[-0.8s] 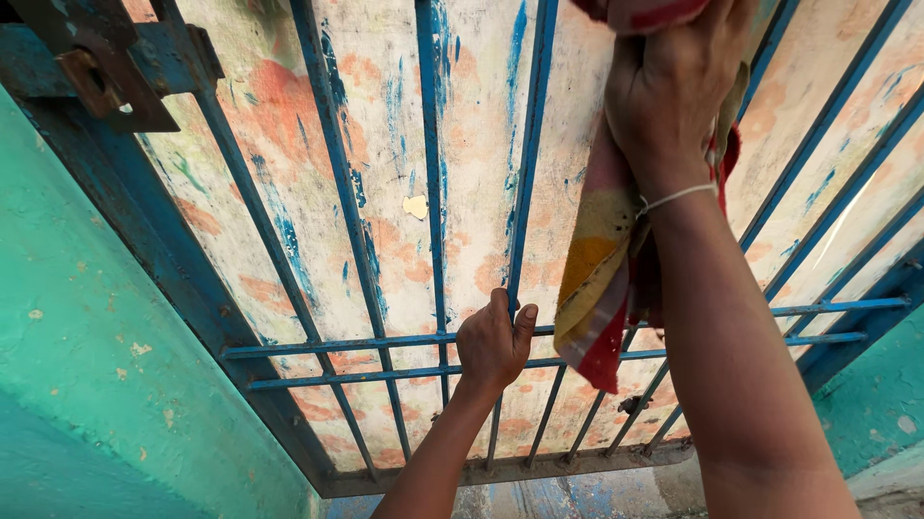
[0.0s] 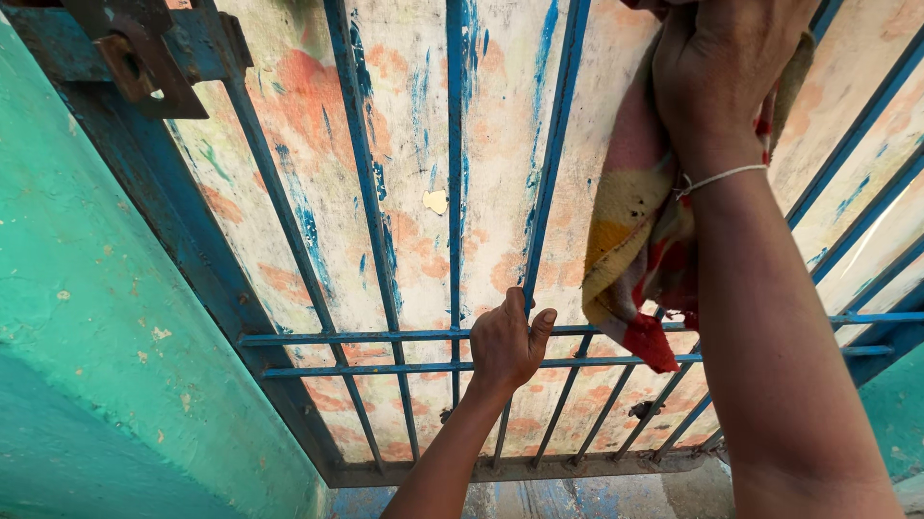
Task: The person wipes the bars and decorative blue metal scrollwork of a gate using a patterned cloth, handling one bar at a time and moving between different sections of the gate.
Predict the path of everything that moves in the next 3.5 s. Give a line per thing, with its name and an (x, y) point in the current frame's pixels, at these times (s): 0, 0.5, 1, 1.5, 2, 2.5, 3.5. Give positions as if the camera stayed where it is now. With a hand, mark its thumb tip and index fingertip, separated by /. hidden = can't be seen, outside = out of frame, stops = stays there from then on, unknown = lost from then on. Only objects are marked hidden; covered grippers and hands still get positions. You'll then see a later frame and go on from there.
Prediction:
red and yellow patterned cloth: (638, 209) (615, 271) (607, 215) (622, 255) (623, 336) (603, 315) (654, 238)
right hand: (677, 50)/(678, 11) (586, 273)/(621, 234) (669, 32)/(679, 2) (600, 280)/(608, 269) (634, 343)/(647, 329) (587, 309)/(595, 297) (636, 211)/(656, 195)

